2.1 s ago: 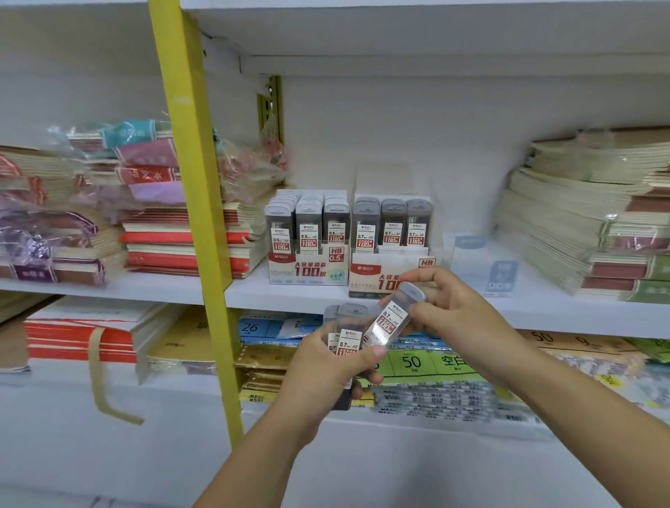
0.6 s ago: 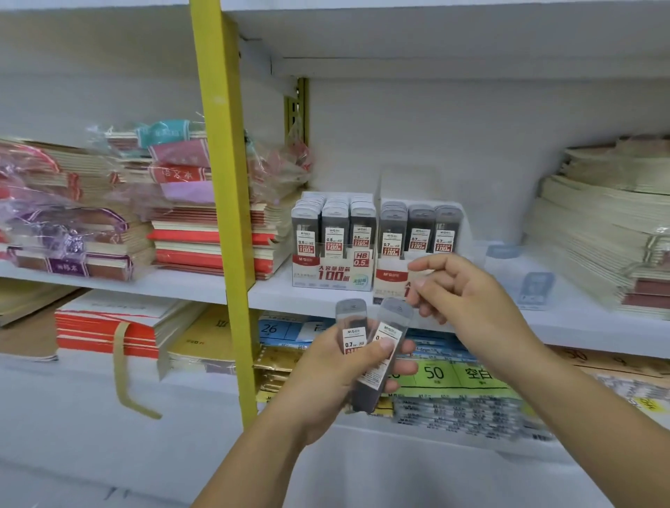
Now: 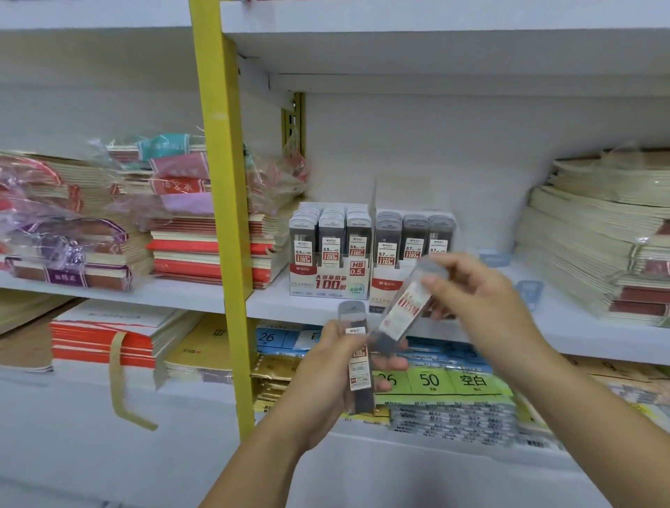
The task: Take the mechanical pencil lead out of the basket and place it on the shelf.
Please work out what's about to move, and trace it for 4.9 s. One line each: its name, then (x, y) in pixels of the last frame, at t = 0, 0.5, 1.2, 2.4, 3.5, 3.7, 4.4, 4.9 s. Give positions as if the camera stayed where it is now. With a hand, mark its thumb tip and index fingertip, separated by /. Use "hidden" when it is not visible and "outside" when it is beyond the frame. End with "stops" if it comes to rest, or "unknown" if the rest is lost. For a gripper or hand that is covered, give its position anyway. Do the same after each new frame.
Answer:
pencil lead case: (406, 307) (415, 244) stops
pencil lead case: (357, 356) (345, 328) (374, 310) (437, 243) hidden hidden hidden hidden
left hand: (367, 330)/(377, 319) (353, 317)/(363, 311) (379, 315)/(383, 303) (389, 326)/(374, 273) outside outside outside outside
right hand: (424, 272)/(417, 264) (411, 225)/(413, 207) (388, 277)/(375, 243) (425, 225)/(416, 202) outside outside outside outside

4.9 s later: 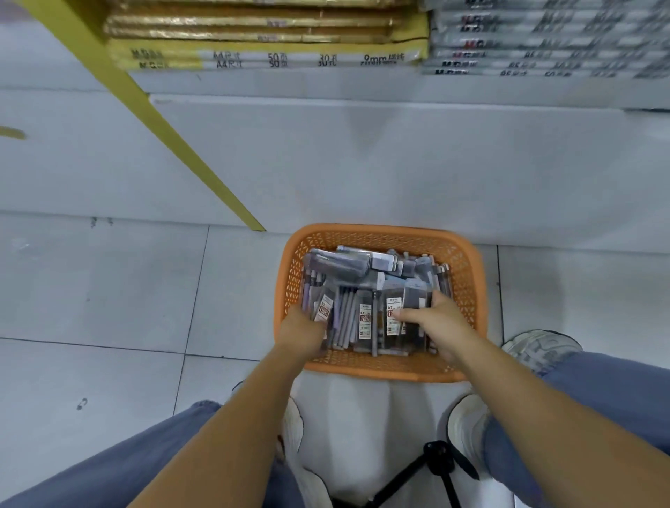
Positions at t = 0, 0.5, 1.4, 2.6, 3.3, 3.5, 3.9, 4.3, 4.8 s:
left hand: (323, 323)/(321, 317) (403, 249)/(406, 224) unknown
right hand: (390, 312)/(401, 293) (401, 249)/(404, 203) unknown

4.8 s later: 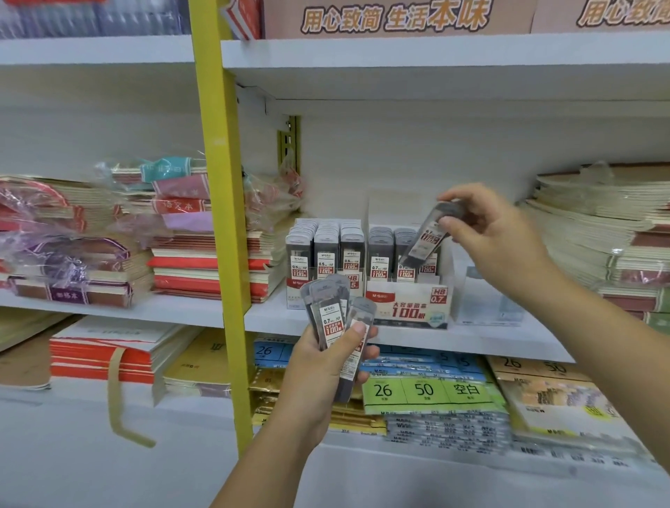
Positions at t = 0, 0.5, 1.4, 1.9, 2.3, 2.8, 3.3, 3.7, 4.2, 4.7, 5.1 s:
pencil lead case: (431, 236) (405, 261) stops
pencil lead case: (353, 349) (349, 349) (447, 241) (429, 260) (431, 263) (431, 263) hidden hidden hidden hidden hidden
pencil lead case: (331, 319) (327, 322) (358, 330) (354, 329) (374, 337) (465, 228) (434, 261) (432, 258) hidden hidden hidden
pencil lead case: hidden hidden (345, 320) (339, 321) (356, 329) (365, 334) (358, 327) (372, 333) (434, 265) stops
pencil lead case: hidden hidden (334, 317) (327, 318) (343, 327) (346, 327) (339, 322) (352, 327) (352, 338) (347, 319) (364, 318)
left hand: (361, 324)/(355, 310) (359, 327)/(356, 314) (368, 325)/(368, 319) (362, 327)/(361, 318) (385, 337)/(385, 331) (368, 326)/(381, 334) (359, 321)/(369, 317) (374, 330)/(384, 322) (360, 328)/(370, 323) (351, 317)/(361, 310) (368, 316)/(378, 309)
right hand: (439, 223)/(433, 200) (413, 252)/(404, 227) (453, 220)/(457, 209) (432, 237)/(428, 227) (380, 315)/(372, 293) (477, 214)/(484, 199) (431, 238)/(429, 233) (429, 262)/(412, 249) (449, 240)/(458, 227) (430, 242)/(437, 226) (446, 240)/(434, 228)

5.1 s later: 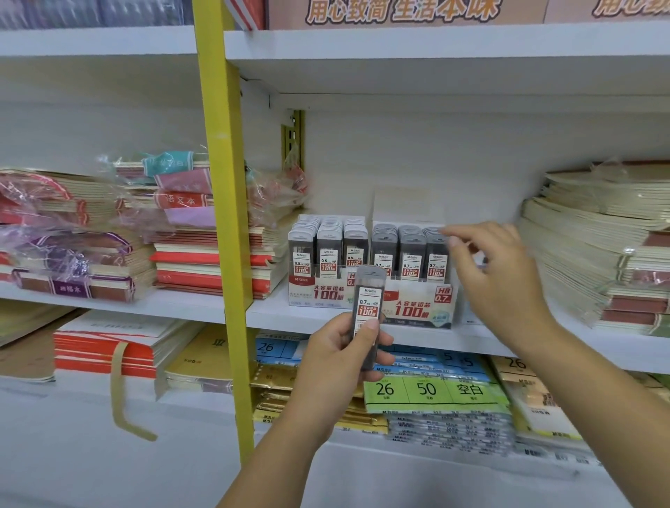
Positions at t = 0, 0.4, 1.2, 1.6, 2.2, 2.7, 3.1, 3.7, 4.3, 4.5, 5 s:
pencil lead case: (366, 316) (430, 269) (438, 260) stops
pencil lead case: hidden hidden hidden hidden hidden hidden hidden hidden hidden (428, 399) (417, 387)
left hand: (371, 314)/(381, 307) (399, 308)/(398, 290) (395, 327)/(375, 274) (369, 452)/(365, 402) outside outside outside outside (410, 479)/(395, 435) (395, 455)/(376, 417) (364, 402)/(350, 372)
right hand: (452, 238)/(439, 225) (444, 235)/(449, 216) (450, 240)/(444, 225) (441, 379)/(424, 366) outside outside outside outside (440, 459)/(421, 418) (440, 414)/(427, 378) (403, 415)/(403, 360)

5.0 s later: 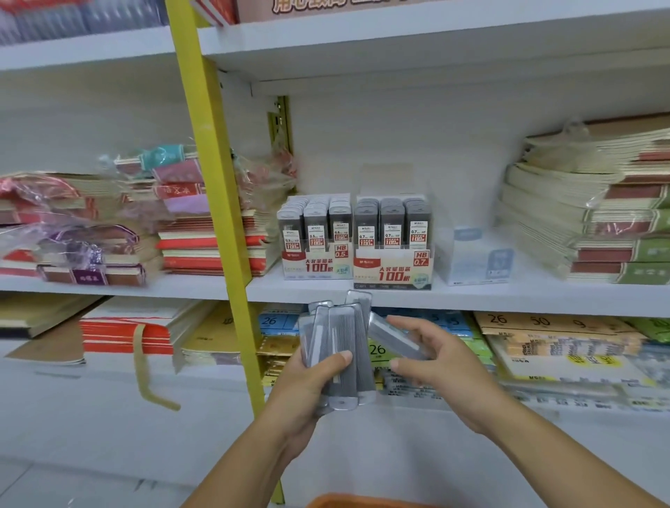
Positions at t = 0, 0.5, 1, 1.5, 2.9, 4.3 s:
pencil lead case: (396, 338) (377, 330) (438, 182) (417, 217) (414, 225) (414, 225)
pencil lead case: (341, 356) (329, 340) (342, 281) (342, 293) (353, 298) (366, 234)
left hand: (351, 356)/(340, 333) (335, 335)/(314, 317) (345, 277)/(328, 262) (346, 287)/(329, 274) (325, 294)/(311, 276) (321, 288)/(312, 270)
right hand: (386, 365)/(384, 317) (378, 331)/(363, 322) (437, 187)/(454, 136) (421, 211)/(419, 185) (366, 301)/(348, 282) (372, 222)/(370, 197)

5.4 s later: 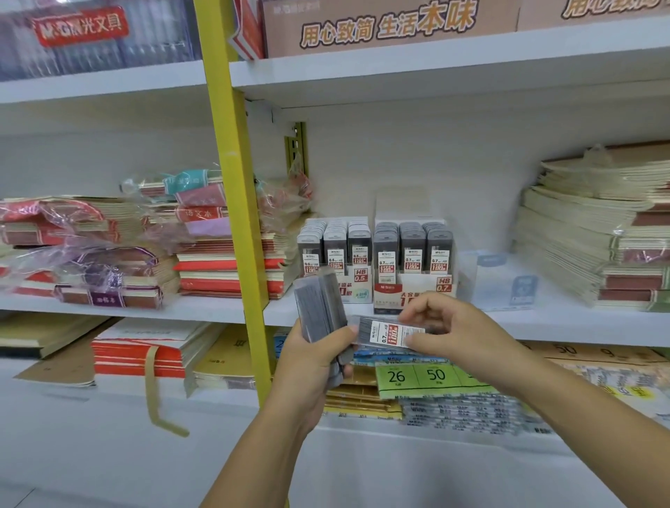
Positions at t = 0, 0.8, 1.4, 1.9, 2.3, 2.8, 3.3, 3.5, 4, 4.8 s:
pencil lead case: (387, 334) (385, 264) (385, 255) (385, 255) (385, 255) hidden hidden hidden hidden hidden
pencil lead case: (313, 314) (307, 309) (340, 312) (389, 323) (380, 322) (407, 244) (386, 262) stops
pencil lead case: hidden hidden hidden (335, 321) (317, 316) (315, 309) (321, 312) (325, 316) (381, 335) (390, 353)
pencil lead case: hidden hidden hidden hidden hidden hidden hidden hidden (353, 329) (330, 323)
left hand: (357, 326)/(343, 315) (345, 312)/(335, 302) (382, 333)/(360, 318) (372, 340)/(357, 326) (357, 322)/(340, 305) (344, 305)/(337, 304) (349, 314)/(336, 312) (355, 322)/(338, 312) (381, 344)/(377, 327) (364, 328)/(354, 317)
right hand: (400, 340)/(396, 323) (384, 249)/(371, 222) (354, 297)/(357, 261) (406, 301)/(394, 275) (399, 328)/(407, 305) (404, 245)/(413, 183) (386, 254)/(376, 219) (389, 250)/(379, 233) (392, 310)/(387, 292) (389, 353)/(370, 296)

